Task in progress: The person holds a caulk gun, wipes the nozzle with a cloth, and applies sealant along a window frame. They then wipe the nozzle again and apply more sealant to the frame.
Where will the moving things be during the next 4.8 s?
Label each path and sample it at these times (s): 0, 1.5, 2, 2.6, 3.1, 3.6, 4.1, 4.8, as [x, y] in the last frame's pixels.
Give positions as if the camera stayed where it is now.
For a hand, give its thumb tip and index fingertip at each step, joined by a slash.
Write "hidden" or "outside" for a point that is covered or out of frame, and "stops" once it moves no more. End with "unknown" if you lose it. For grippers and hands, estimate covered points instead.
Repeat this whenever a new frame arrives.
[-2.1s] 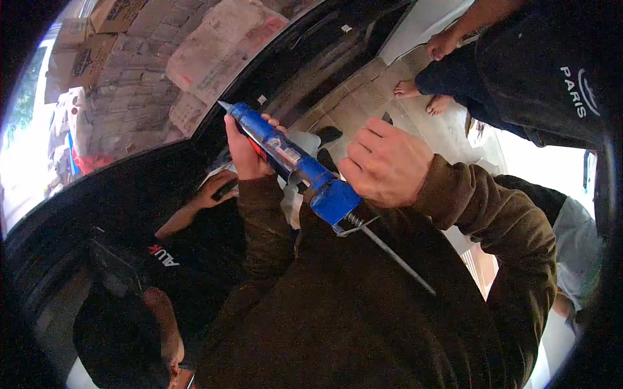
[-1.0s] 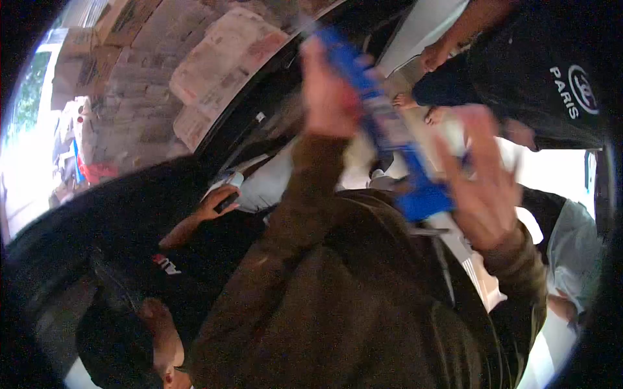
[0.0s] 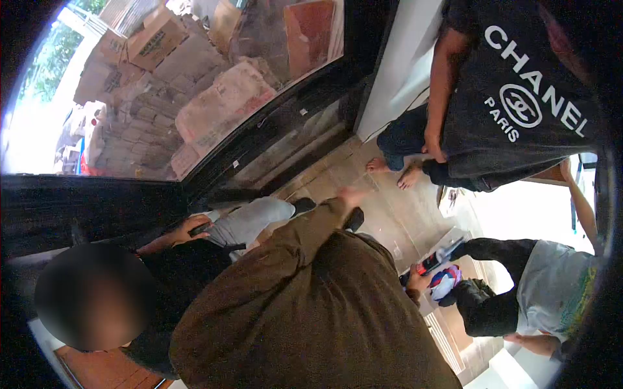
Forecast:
blue caulk gun with sealant cartridge: [428, 265] [341, 353] [410, 319] [353, 255] [292, 260] [292, 278] [308, 269] [318, 276]
left hand: [374, 211]/[372, 196] [381, 304]/[383, 299] [399, 335]/[419, 309] [361, 266]/[356, 250] [302, 266]/[291, 253] [299, 282]/[288, 274] [313, 273]/[305, 263] [322, 281]/[317, 272]
right hand: [413, 265]/[419, 265] [335, 347]/[339, 353] [398, 316]/[409, 314] [367, 279]/[375, 265] [227, 235]/[222, 220] [356, 213]/[360, 209] [251, 209]/[246, 207] [402, 285]/[403, 286]

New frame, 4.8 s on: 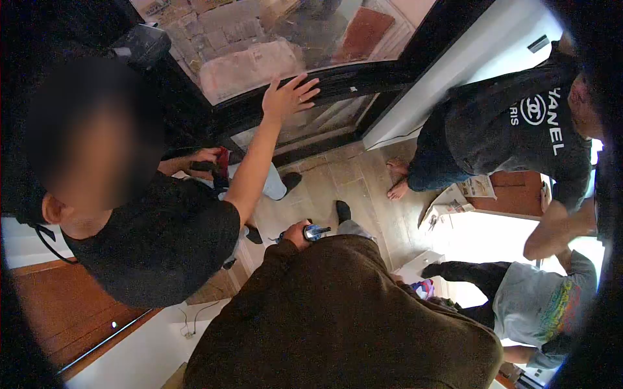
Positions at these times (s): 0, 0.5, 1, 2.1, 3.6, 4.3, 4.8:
blue caulk gun with sealant cartridge: [311, 233] [357, 237] [463, 307] [342, 377] [346, 378] [348, 380] outside
grey patterned cloth with red edge: [377, 378] [377, 378] [377, 378] [380, 385] outside [379, 387] [375, 387]
left hand: [313, 239]/[310, 229] [357, 247]/[361, 233] [461, 325]/[470, 302] [381, 367]/[380, 365] [373, 379]/[371, 377] [376, 379]/[376, 376] [388, 373]/[382, 367]
right hand: [386, 273]/[386, 276] [388, 262]/[388, 260] [427, 304]/[443, 303] [343, 373]/[339, 374] [348, 375]/[343, 373] [349, 377]/[342, 376] [345, 387]/[344, 386]

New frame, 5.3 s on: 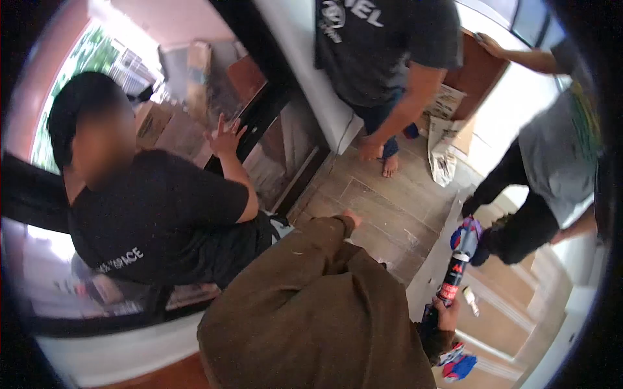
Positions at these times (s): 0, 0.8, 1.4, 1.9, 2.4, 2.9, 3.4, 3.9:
blue caulk gun with sealant cartridge: [449, 290] [411, 250] [417, 260] [418, 255] [419, 255] [414, 254] [417, 260] [416, 261]
left hand: [359, 221]/[354, 222] [315, 272]/[315, 276] [329, 238]/[326, 240] [356, 236]/[351, 235] [383, 236]/[380, 238] [390, 248]/[385, 248] [387, 248]/[380, 248] [387, 242]/[377, 247]
right hand: [436, 297]/[442, 293] [407, 266]/[411, 261] [411, 275]/[416, 270] [414, 272]/[418, 269] [415, 274]/[419, 271] [407, 270]/[413, 267] [410, 277]/[415, 277] [409, 276]/[414, 275]

